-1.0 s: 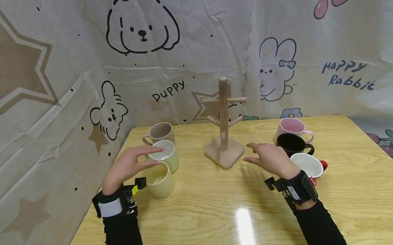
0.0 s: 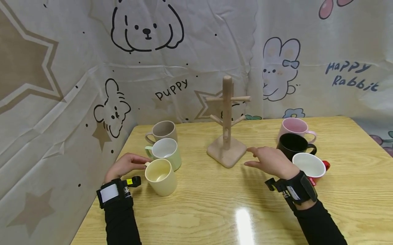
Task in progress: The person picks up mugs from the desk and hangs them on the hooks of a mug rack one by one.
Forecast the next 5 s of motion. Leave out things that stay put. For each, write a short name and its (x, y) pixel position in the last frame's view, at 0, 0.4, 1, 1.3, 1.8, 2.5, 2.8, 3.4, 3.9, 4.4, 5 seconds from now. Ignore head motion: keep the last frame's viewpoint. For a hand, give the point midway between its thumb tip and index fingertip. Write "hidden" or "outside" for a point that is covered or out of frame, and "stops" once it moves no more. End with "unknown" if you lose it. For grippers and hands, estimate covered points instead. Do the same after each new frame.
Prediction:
pale yellow mug: (161, 177) (163, 179) (169, 179) (172, 178) (184, 167) (214, 171) (231, 171) (237, 175) (236, 176) (239, 167) (243, 154)
left hand: (147, 163) (146, 167) (151, 167) (155, 164) (166, 161) (193, 159) (208, 160) (214, 163) (213, 161) (215, 156) (218, 143)
right hand: (241, 157) (241, 157) (240, 157) (241, 156) (243, 155) (245, 154) (246, 153) (249, 146) (249, 141) (248, 136) (237, 139)

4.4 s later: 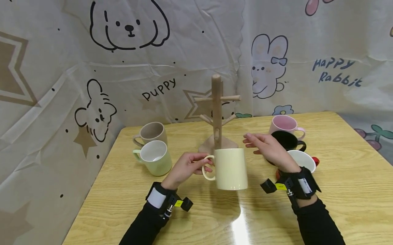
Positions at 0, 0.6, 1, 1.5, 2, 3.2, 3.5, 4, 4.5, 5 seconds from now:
pale yellow mug: (230, 169) (235, 155) (231, 156) (231, 157) (231, 156) (227, 151) (226, 149) (221, 150) stops
left hand: (207, 157) (209, 144) (207, 144) (206, 145) (192, 134) stops
right hand: (239, 135) (228, 140) (223, 145) (224, 147) (227, 148) (225, 144) (223, 144) (220, 149) stops

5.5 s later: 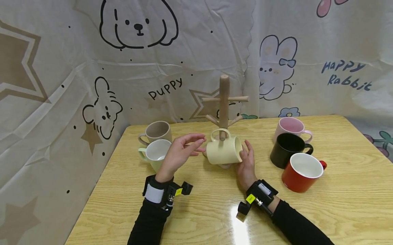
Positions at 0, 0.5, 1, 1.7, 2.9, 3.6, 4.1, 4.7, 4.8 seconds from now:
pale yellow mug: (224, 150) (224, 150) (224, 150) (224, 150) (224, 150) (216, 145) (210, 140) stops
left hand: (200, 137) (188, 133) (186, 140) (192, 155) stops
right hand: (237, 143) (257, 125) (253, 126) (248, 127) (214, 88) (218, 85) stops

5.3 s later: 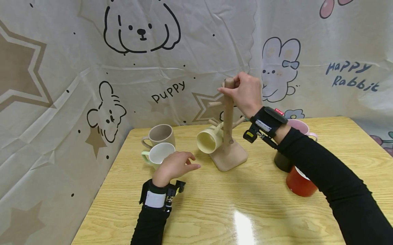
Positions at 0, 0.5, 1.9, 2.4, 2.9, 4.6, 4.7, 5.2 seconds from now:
light green ribbed mug: (160, 154) (160, 154) (160, 154) (160, 154) (160, 154) (174, 154) (176, 153) (182, 153)
right hand: (221, 90) (221, 89) (252, 132) (246, 138) (243, 140) stops

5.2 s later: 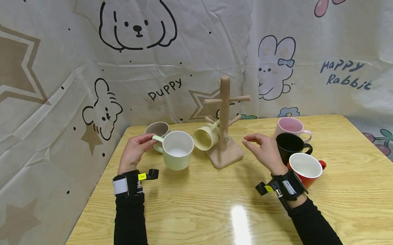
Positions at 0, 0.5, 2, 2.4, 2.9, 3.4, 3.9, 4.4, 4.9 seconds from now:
light green ribbed mug: (178, 150) (188, 152) (230, 165) (230, 161) (230, 159) (229, 160) (231, 158) (238, 156) (238, 158)
left hand: (155, 137) (164, 136) (203, 147) (203, 146) (202, 144) (201, 144) (191, 140) (171, 134) (164, 130)

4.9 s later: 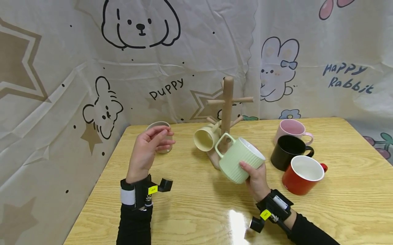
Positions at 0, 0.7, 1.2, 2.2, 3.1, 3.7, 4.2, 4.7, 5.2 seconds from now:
light green ribbed mug: (241, 160) (241, 159) (238, 156) (231, 156) (225, 156) stops
left hand: (166, 130) (167, 129) (170, 131) (175, 133) (175, 134) (176, 134) (175, 133) (171, 132) (168, 132)
right hand: (237, 152) (238, 152) (234, 151) (232, 153) (228, 154) (226, 152) (230, 153) (249, 137) (265, 127)

